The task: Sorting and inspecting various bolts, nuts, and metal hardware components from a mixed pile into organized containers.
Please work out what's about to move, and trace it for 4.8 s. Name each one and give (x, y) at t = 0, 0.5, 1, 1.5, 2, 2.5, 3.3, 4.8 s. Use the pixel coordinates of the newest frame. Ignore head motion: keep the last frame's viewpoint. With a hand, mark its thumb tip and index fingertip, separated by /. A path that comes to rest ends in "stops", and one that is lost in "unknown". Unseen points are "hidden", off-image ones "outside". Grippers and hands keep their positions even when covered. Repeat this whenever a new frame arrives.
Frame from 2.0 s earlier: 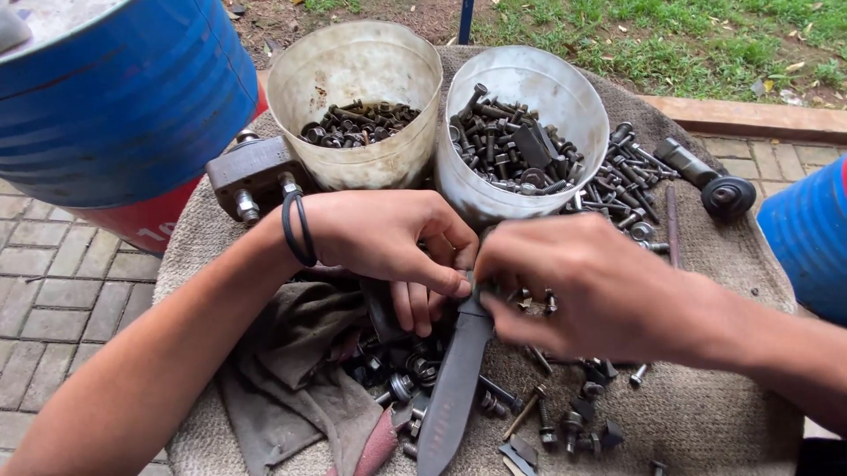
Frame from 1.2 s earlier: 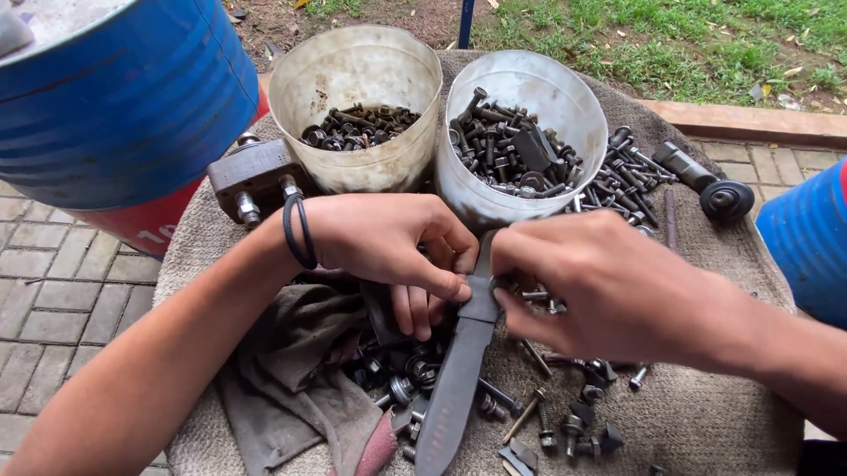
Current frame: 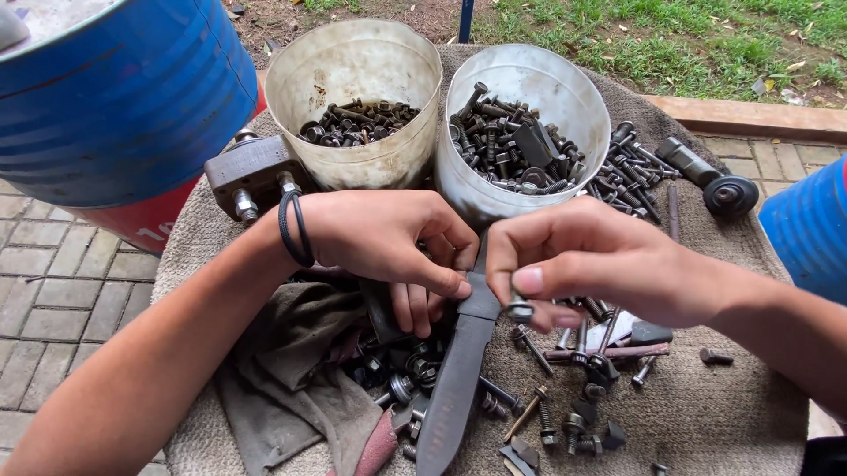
short flanged hex bolt: (519, 308) (496, 289) (494, 306) (491, 311) (491, 315) (495, 312) (483, 310) (492, 310)
right hand: (524, 283)/(513, 306) (514, 305)/(499, 283) (511, 323)/(500, 301) (504, 328)/(491, 306) (501, 327)/(490, 306) (509, 327)/(500, 306) (494, 328)/(489, 306) (506, 324)/(493, 311)

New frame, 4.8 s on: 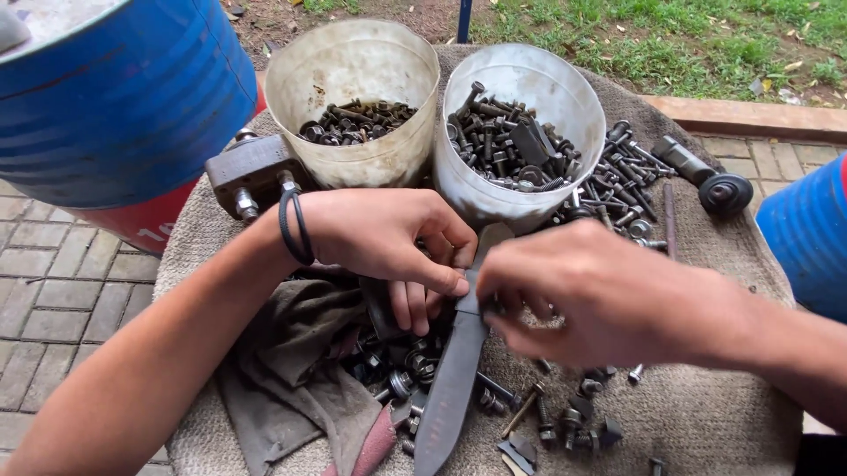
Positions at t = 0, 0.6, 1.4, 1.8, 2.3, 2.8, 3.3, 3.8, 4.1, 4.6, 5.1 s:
short flanged hex bolt: (491, 307) (494, 291) (498, 271) (496, 312) (484, 303) (486, 306) (486, 303) (499, 306) (505, 278) (492, 270) (494, 275)
right hand: (505, 320)/(492, 307) (492, 305)/(484, 294) (505, 285)/(501, 269) (511, 330)/(496, 313) (488, 315)/(485, 300) (493, 322)/(486, 305) (494, 314)/(488, 304) (514, 311)/(502, 301) (514, 292)/(508, 284) (498, 283)/(496, 269) (501, 288)/(497, 276)

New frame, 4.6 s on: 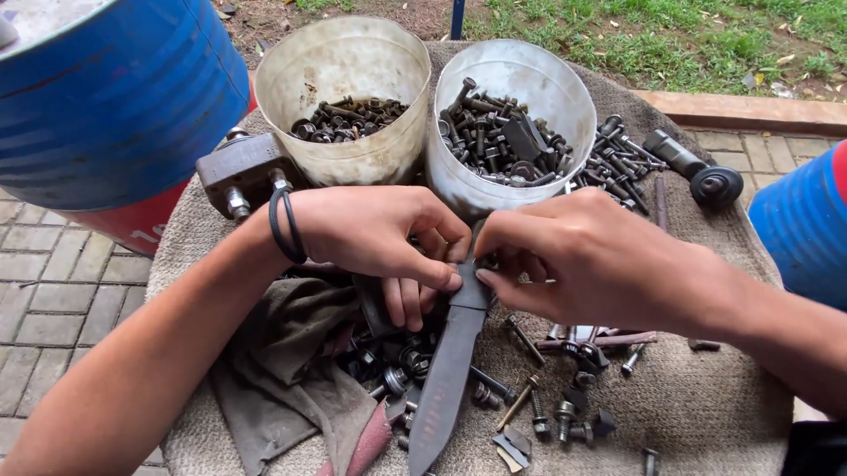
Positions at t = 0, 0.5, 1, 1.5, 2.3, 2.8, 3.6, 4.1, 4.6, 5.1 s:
short flanged hex bolt: (487, 263) (489, 268) (496, 274) (482, 273) (481, 274) (479, 277) (513, 310) (507, 286) (530, 270) (541, 264)
left hand: (449, 289)/(430, 289) (449, 291)/(428, 290) (451, 290)/(426, 288) (448, 289)/(445, 294) (447, 290)/(433, 293) (447, 290)/(434, 293) (451, 294)/(425, 290) (437, 272)/(412, 283) (480, 277)/(415, 287) (485, 330)/(438, 281)
right hand: (493, 276)/(491, 262) (496, 281)/(492, 269) (515, 293)/(499, 276) (502, 291)/(470, 273) (503, 282)/(486, 275) (503, 284)/(483, 274) (525, 324)/(508, 321) (529, 285)/(496, 279) (552, 259)/(516, 261) (559, 250)/(527, 255)

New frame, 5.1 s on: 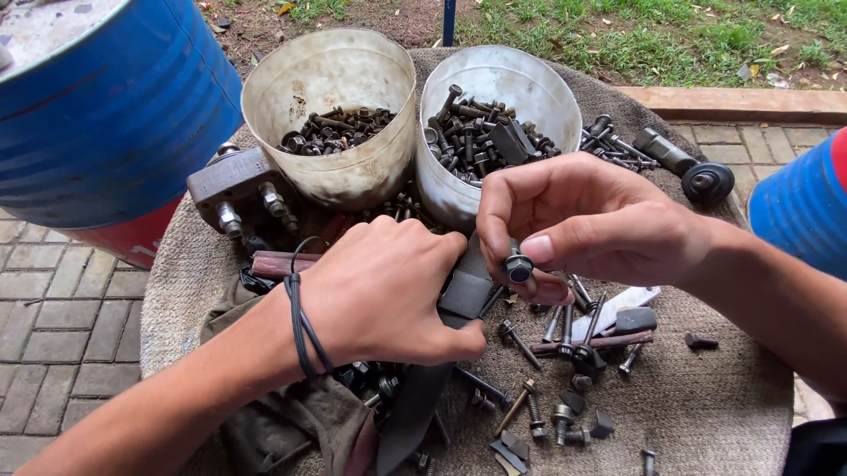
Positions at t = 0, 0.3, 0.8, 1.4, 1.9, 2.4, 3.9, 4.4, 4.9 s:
flat gray blade wrapped with sandpaper: (434, 357) (427, 353) (406, 326) (402, 296) (394, 304) (391, 309) (397, 314) stops
short flanged hex bolt: (517, 264) (519, 266) (533, 263) (498, 243) (476, 289) (471, 299) (467, 279) (483, 300) (475, 309)
left hand: (474, 331)/(427, 285) (471, 333)/(433, 290) (467, 319)/(431, 288) (431, 331)/(444, 283) (437, 309)/(456, 284) (431, 301)/(458, 287) (433, 305)/(449, 291) (432, 309)/(461, 294) (432, 305)/(449, 297)
right hand: (534, 250)/(504, 256) (537, 254)/(504, 259) (556, 246)/(520, 251) (521, 261)/(490, 252) (492, 307)/(467, 297) (488, 311)/(469, 292) (467, 284)/(486, 275) (501, 310)/(472, 293) (491, 304)/(460, 310)

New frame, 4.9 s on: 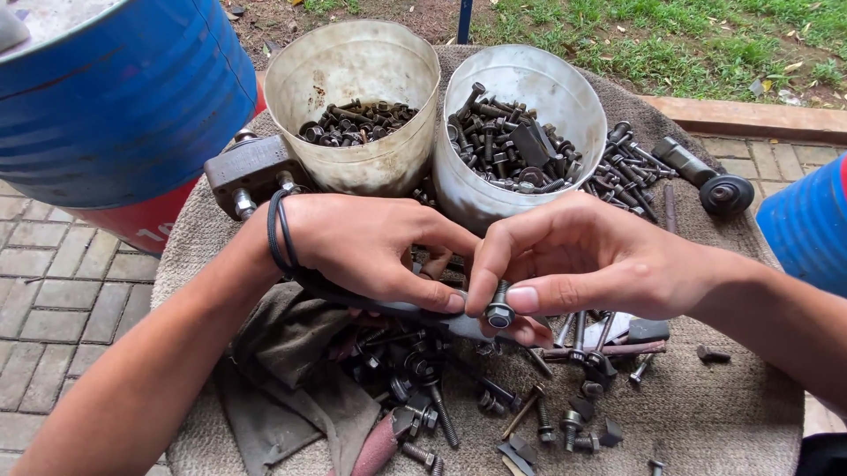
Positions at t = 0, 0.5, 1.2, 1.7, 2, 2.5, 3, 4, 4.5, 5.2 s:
short flanged hex bolt: (499, 308) (508, 292) (500, 296) (507, 300) (508, 299) (507, 305) (508, 309) (493, 300) stops
left hand: (450, 302)/(464, 296) (446, 305)/(470, 287) (455, 304)/(467, 317) (441, 304)/(475, 295) (441, 304)/(467, 301) (449, 308)/(469, 296) (451, 308)/(470, 294) (450, 304)/(458, 295) (453, 304)/(452, 295) (443, 305)/(437, 291)
right hand: (516, 304)/(482, 308) (518, 308)/(497, 305) (517, 301)/(467, 298) (522, 307)/(467, 303) (525, 304)/(465, 298) (521, 311)/(493, 307) (526, 325)/(496, 311) (508, 313)/(481, 299) (502, 310)/(485, 297) (506, 317)/(485, 309)

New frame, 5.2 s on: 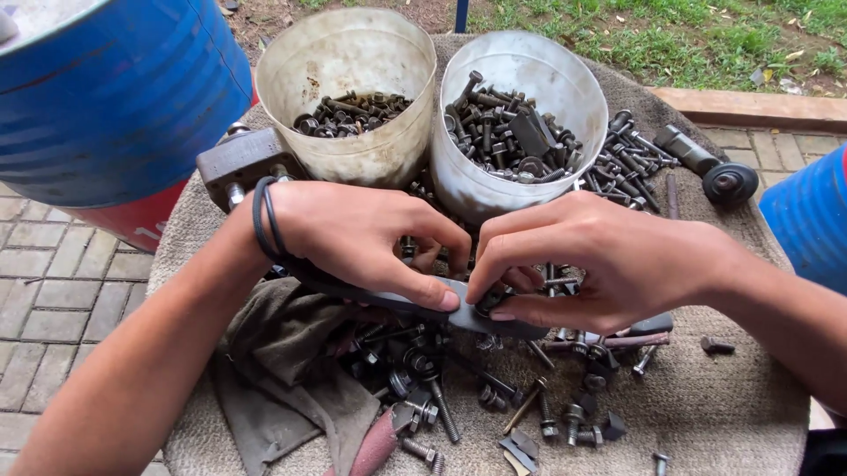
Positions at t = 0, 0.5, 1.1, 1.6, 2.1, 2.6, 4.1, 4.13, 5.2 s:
flat gray blade wrapped with sandpaper: (414, 304) (415, 307) (410, 305) (408, 304) (407, 307) (403, 312) (403, 319) stops
short flanged hex bolt: (492, 299) (487, 305) (475, 294) (477, 311) (479, 311) (473, 312) (471, 307) (469, 325) (469, 350)
left hand: (442, 301)/(436, 286) (443, 304)/(450, 293) (443, 306)/(449, 295) (444, 309)/(448, 297) (440, 308)/(452, 297) (435, 315)/(451, 301) (430, 323)/(450, 300) (431, 324)/(448, 303) (434, 325)/(445, 308)
right hand: (506, 312)/(485, 304) (492, 318)/(484, 304) (475, 306)/(477, 293) (478, 325)/(474, 305) (494, 324)/(470, 306) (480, 328)/(470, 310) (474, 319)/(474, 304) (473, 333)/(472, 319) (470, 356)/(471, 347)

